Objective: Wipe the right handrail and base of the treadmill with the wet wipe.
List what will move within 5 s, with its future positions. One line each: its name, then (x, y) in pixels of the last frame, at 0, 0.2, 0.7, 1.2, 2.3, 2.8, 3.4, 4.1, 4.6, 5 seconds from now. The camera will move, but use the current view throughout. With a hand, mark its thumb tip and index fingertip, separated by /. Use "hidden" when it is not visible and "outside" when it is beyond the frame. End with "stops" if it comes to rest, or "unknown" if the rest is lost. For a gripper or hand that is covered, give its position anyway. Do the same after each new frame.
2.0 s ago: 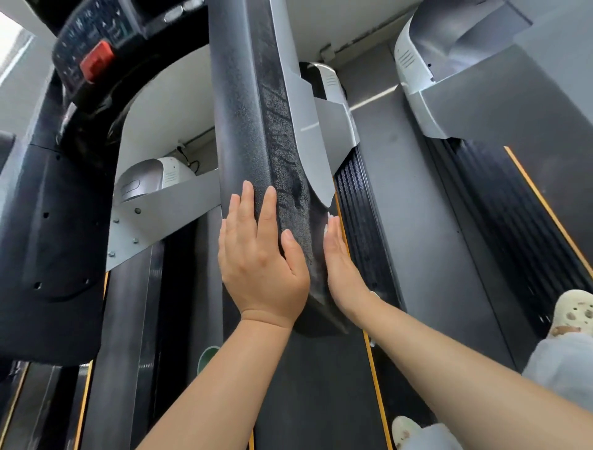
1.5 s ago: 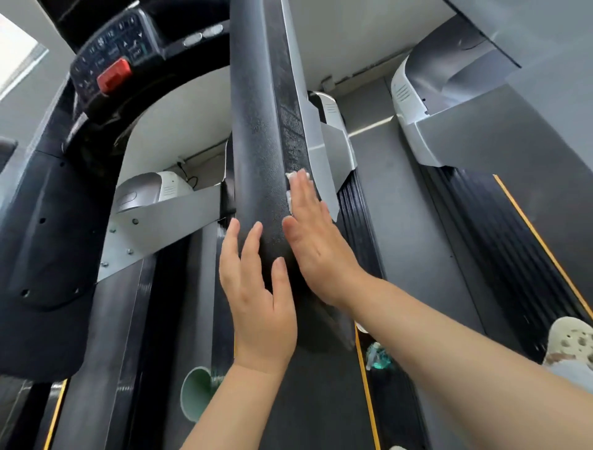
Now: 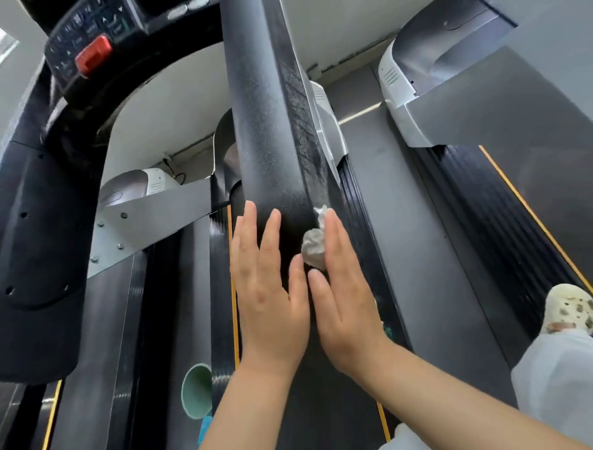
white wet wipe: (315, 241) (327, 229) (358, 274) (357, 271) (362, 274) (357, 303) (349, 226) (330, 203) (309, 170) (275, 168)
left hand: (294, 253)/(273, 210) (308, 231)/(295, 192) (318, 232)/(298, 194) (319, 232)/(298, 194) (318, 235)/(297, 197) (317, 236)/(298, 196) (319, 235)/(300, 195) (318, 232)/(303, 194) (319, 235)/(298, 186) (313, 242)/(261, 201)
right hand: (310, 265)/(324, 207) (324, 256)/(331, 210) (350, 295)/(357, 260) (348, 299)/(359, 260) (365, 277)/(362, 266) (363, 306)/(366, 288) (350, 230)/(347, 214) (335, 208)/(333, 185) (314, 195)/(308, 161) (279, 211)/(273, 157)

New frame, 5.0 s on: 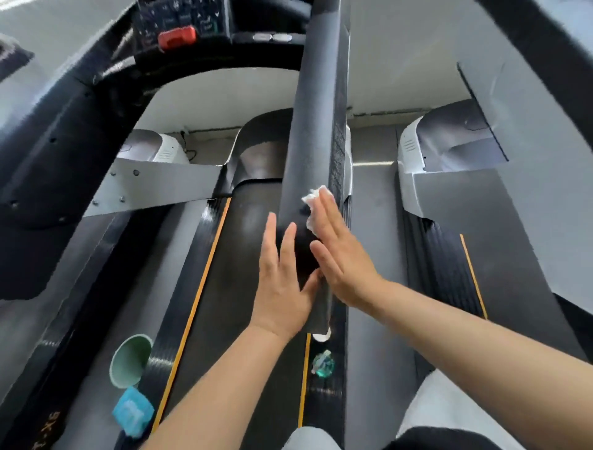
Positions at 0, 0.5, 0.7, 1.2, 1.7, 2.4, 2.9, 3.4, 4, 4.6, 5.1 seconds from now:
white wet wipe: (313, 204) (281, 280) (306, 278) (299, 308) (293, 332) (288, 316) (294, 295) (288, 261) (292, 249) (295, 251) (297, 286)
left hand: (316, 263)/(291, 220) (290, 310)/(273, 273) (301, 335)/(276, 298) (317, 351)/(293, 325) (303, 349)/(293, 333) (288, 323)/(285, 305) (281, 300)/(294, 284) (277, 264)/(302, 249) (287, 252)/(307, 241) (290, 253)/(308, 245) (288, 289)/(300, 277)
right hand: (308, 235)/(312, 194) (333, 294)/(291, 283) (358, 265)/(312, 274) (350, 319)/(324, 339) (329, 339)/(301, 346) (322, 310)/(293, 303) (315, 312)/(293, 303) (293, 303)/(289, 288) (302, 296)/(288, 288) (302, 294)/(287, 284) (287, 301)/(290, 277)

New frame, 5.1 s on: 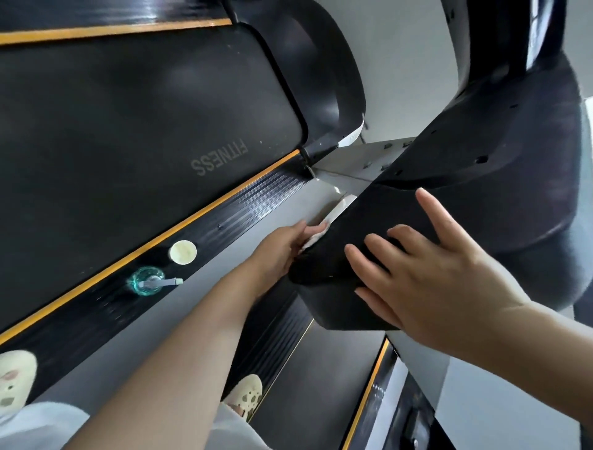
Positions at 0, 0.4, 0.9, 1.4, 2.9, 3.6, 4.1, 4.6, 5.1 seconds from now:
white wet wipe: (319, 233) (293, 254) (288, 275) (311, 310) (324, 305) (355, 325) (349, 323) (356, 314) (369, 273)
left hand: (305, 223)/(331, 228) (282, 263)/(296, 245) (330, 289)/(281, 267) (371, 317)/(302, 305) (390, 319)/(463, 312) (395, 314)/(453, 326) (369, 294)/(430, 327) (369, 281)/(415, 317) (421, 323)/(472, 311)
right hand: (368, 266)/(380, 236) (367, 266)/(388, 247) (393, 267)/(384, 250) (416, 291)/(382, 255) (269, 334)/(344, 313) (319, 331)/(371, 342) (328, 336)/(356, 321) (356, 319)/(356, 302) (373, 280)/(367, 261)

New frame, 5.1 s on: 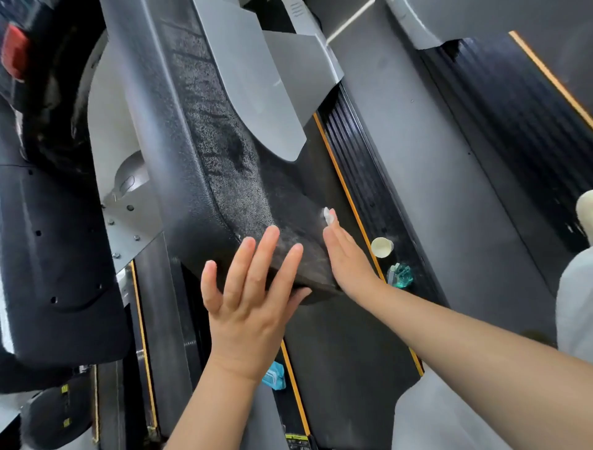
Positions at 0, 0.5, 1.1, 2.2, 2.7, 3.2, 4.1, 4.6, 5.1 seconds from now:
white wet wipe: (327, 216) (316, 175) (303, 180) (203, 128) (155, 132) (190, 121) (170, 441) outside (111, 441)
left hand: (308, 274)/(291, 238) (273, 191)/(274, 171) (268, 194)/(277, 158) (231, 188)/(209, 151) (228, 199)/(192, 151) (170, 169)/(152, 133) (181, 448)/(156, 424) outside (111, 447)/(112, 442)
right hand: (324, 227)/(323, 205) (311, 185)/(310, 166) (299, 217)/(296, 183) (227, 184)/(197, 148) (190, 169)/(158, 144) (200, 168)/(191, 128) (177, 438)/outside outside (104, 435)/(106, 434)

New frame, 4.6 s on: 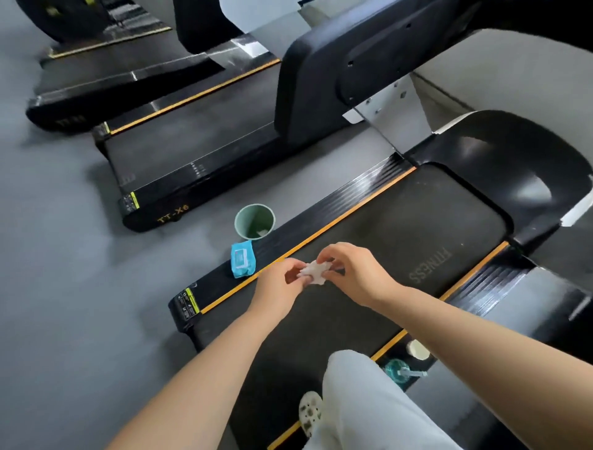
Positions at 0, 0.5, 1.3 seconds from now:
white wet wipe: (316, 272) (251, 176) (227, 178)
left hand: (310, 274)/(307, 264) (243, 177)/(248, 176) (222, 178)/(222, 179)
right hand: (323, 271)/(319, 262) (257, 168)/(254, 168) (233, 173)/(231, 175)

